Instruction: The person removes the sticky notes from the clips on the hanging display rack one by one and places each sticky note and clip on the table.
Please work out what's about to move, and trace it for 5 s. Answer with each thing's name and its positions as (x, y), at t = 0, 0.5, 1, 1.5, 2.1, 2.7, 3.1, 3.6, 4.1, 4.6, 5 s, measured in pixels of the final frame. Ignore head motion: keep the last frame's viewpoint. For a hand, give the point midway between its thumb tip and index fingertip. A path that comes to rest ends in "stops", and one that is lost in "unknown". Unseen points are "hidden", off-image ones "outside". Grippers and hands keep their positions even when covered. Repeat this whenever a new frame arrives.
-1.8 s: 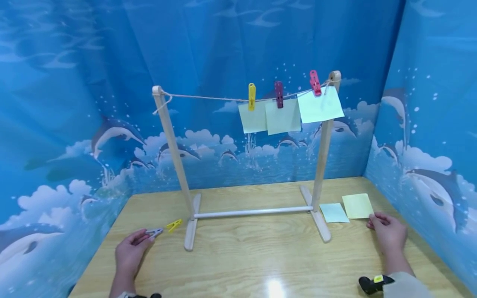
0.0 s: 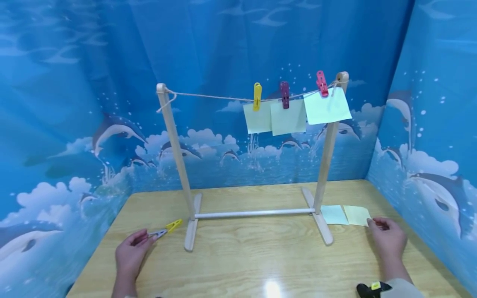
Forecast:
left hand: (151, 234) (149, 233) (148, 232) (157, 228) (164, 222) (172, 217) (180, 209) (195, 200) (213, 182) (224, 153) (230, 127)
right hand: (374, 220) (376, 218) (366, 213) (358, 204) (349, 200) (340, 200) (329, 200) (310, 195) (291, 180) (279, 161) (272, 151)

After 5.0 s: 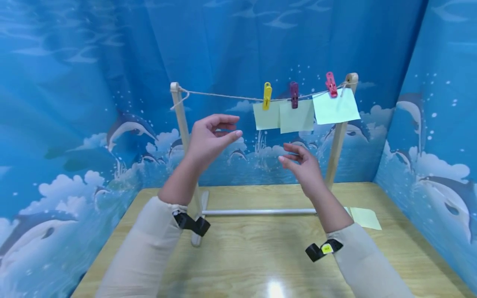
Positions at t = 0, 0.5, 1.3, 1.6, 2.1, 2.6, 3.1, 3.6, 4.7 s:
yellow clothespin: (267, 96) (267, 96) (267, 96) (267, 97) (265, 103) (256, 99) (245, 98) (227, 89) (213, 154)
light green sticky note: (267, 116) (267, 116) (267, 116) (267, 117) (267, 125) (265, 142) (261, 157) (262, 168) (302, 185)
left hand: (240, 125) (256, 106) (269, 87) (272, 87) (266, 92) (254, 87) (240, 87) (219, 81) (207, 148)
right hand: (280, 150) (274, 140) (270, 130) (270, 130) (272, 139) (267, 153) (265, 163) (268, 176) (310, 190)

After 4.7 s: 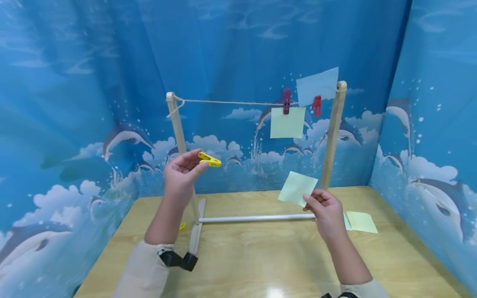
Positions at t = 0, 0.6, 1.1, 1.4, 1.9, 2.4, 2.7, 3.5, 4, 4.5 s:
yellow clothespin: (209, 160) (198, 185) (187, 194) (184, 201) (176, 213) (177, 226) (176, 235) (177, 243) stops
light green sticky note: (297, 189) (316, 200) (334, 203) (340, 206) (348, 212) (352, 218) (353, 225) (348, 233) (347, 235) (346, 237)
left hand: (204, 155) (191, 181) (181, 191) (177, 198) (171, 215) (171, 231) (169, 239) (171, 248) (172, 251) (169, 247)
right hand: (306, 193) (326, 205) (345, 210) (351, 213) (360, 219) (364, 225) (364, 230) (361, 236) (360, 237) (365, 236)

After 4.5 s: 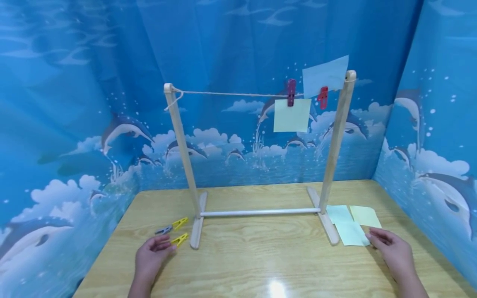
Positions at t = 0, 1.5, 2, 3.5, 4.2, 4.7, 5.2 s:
left hand: (171, 242) (193, 221) (205, 208) (241, 166) (257, 139) (272, 116) (280, 91)
right hand: (369, 232) (340, 213) (338, 204) (325, 161) (317, 146) (307, 132) (303, 123)

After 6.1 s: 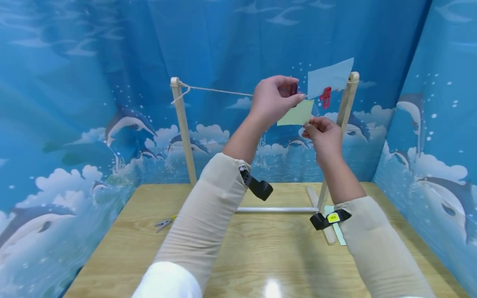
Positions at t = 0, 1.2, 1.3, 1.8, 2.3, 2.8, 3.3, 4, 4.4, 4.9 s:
purple clothespin: (294, 89) (285, 89) (283, 91) (279, 100) (275, 111) (268, 121) (255, 131) (238, 143) (231, 153) (224, 164)
light green sticky note: (297, 113) (293, 123) (294, 124) (298, 129) (298, 135) (297, 142) (296, 148) (306, 158) (306, 166) (311, 172)
left hand: (301, 88) (281, 81) (280, 81) (277, 92) (273, 105) (269, 119) (252, 129) (234, 141) (227, 151) (219, 163)
right hand: (305, 120) (306, 130) (306, 131) (310, 137) (310, 142) (310, 148) (310, 153) (321, 163) (321, 171) (326, 177)

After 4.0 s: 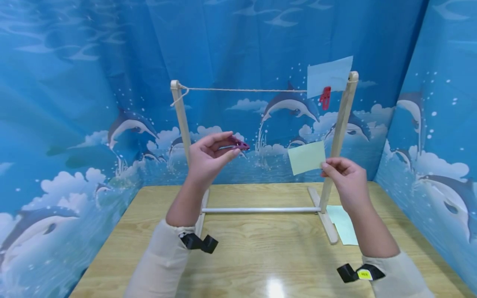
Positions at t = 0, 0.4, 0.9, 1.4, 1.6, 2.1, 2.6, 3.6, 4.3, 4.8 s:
purple clothespin: (239, 144) (233, 153) (226, 165) (221, 178) (218, 184) (206, 195) (190, 208) (165, 227) (163, 237) (162, 241)
light green sticky note: (307, 157) (307, 165) (312, 171) (321, 178) (324, 181) (334, 188) (348, 201) (369, 216) (374, 222) (378, 230)
left hand: (235, 141) (229, 152) (221, 163) (215, 177) (212, 182) (201, 194) (183, 210) (159, 231) (156, 242) (154, 246)
right hand: (322, 162) (322, 171) (327, 177) (335, 185) (339, 188) (348, 196) (361, 209) (381, 226) (388, 231) (395, 237)

